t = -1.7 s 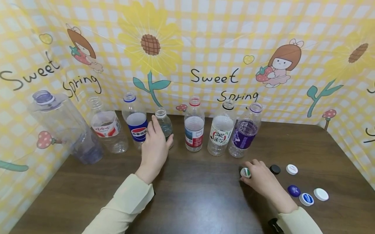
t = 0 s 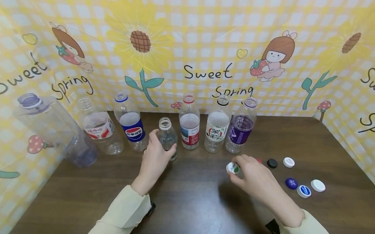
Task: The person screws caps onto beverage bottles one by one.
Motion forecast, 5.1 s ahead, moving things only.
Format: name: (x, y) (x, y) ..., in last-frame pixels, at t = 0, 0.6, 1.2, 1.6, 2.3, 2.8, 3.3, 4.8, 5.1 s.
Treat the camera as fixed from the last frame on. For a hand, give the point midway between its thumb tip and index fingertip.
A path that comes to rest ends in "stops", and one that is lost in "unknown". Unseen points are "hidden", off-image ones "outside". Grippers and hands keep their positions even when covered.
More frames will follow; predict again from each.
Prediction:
small clear bottle with green label: (168, 139) (189, 158) (206, 170) (209, 173) (210, 176) (210, 176) (211, 178) stops
white cap with green logo: (233, 168) (227, 163) (218, 155) (216, 156) (217, 161) stops
left hand: (161, 138) (183, 156) (200, 168) (203, 172) (208, 171) (211, 166) (213, 170) (213, 167) (213, 167)
right hand: (224, 168) (218, 162) (209, 154) (207, 155) (207, 161) stops

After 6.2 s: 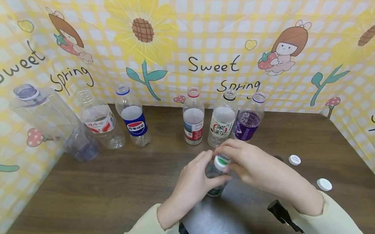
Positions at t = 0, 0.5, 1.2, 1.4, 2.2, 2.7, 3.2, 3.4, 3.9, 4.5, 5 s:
small clear bottle with green label: (216, 177) (216, 178) (216, 178) (216, 178) (217, 178) (214, 178) (195, 164) (183, 153) (170, 132) (172, 126) (172, 127)
white cap with green logo: (222, 161) (223, 162) (224, 162) (224, 162) (224, 161) (219, 161) (194, 144) (179, 131) (165, 111) (168, 105) (168, 107)
left hand: (218, 168) (218, 171) (218, 171) (219, 171) (218, 169) (214, 167) (191, 149) (177, 138) (163, 118) (165, 112) (165, 113)
right hand: (212, 162) (212, 161) (215, 164) (215, 163) (214, 162) (215, 159) (249, 157) (267, 159) (297, 172) (298, 187) (295, 186)

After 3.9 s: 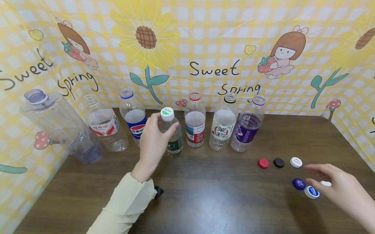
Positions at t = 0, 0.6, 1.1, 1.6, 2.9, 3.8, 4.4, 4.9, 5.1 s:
Pepsi bottle with blue label: (135, 120) (135, 120) (135, 120) (135, 120) (135, 120) (137, 121) (138, 128) (149, 139) (159, 144)
white cap with blue logo: (312, 192) (312, 192) (312, 191) (312, 193) (313, 192) (310, 186) (302, 180) (293, 169) (288, 167)
left hand: (166, 120) (167, 114) (167, 116) (167, 116) (137, 110) (128, 107) (129, 114) (139, 126) (149, 132)
right hand: (297, 174) (300, 188) (297, 188) (297, 189) (299, 188) (297, 182) (289, 177) (278, 168) (274, 165)

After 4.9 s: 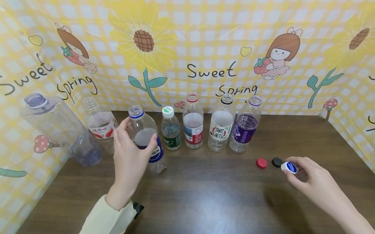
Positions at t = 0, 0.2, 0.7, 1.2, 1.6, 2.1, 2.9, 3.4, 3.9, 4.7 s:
Pepsi bottle with blue label: (147, 140) (157, 145) (187, 158) (207, 171) (217, 176) (222, 178) stops
white cap with blue logo: (289, 168) (284, 166) (271, 159) (255, 156) (245, 151) (237, 151) (231, 151) stops
left hand: (137, 128) (147, 134) (180, 147) (203, 161) (214, 167) (221, 171) stops
right hand: (276, 167) (271, 164) (258, 158) (242, 154) (232, 149) (225, 151) (218, 151) (219, 154) stops

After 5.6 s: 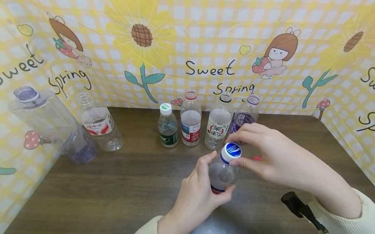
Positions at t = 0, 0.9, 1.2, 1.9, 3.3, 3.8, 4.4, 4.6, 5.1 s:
right hand: (222, 153) (220, 155) (222, 155) (221, 155) (223, 162) (226, 155) (221, 161) (219, 161) (223, 153)

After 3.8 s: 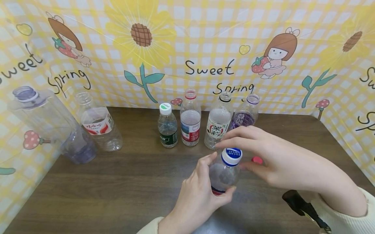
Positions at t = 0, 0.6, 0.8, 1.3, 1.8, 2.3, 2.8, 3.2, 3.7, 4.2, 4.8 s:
right hand: (226, 154) (220, 160) (218, 161) (223, 152) (220, 159) (222, 155) (218, 158) (216, 155) (219, 158) (215, 159) (219, 160)

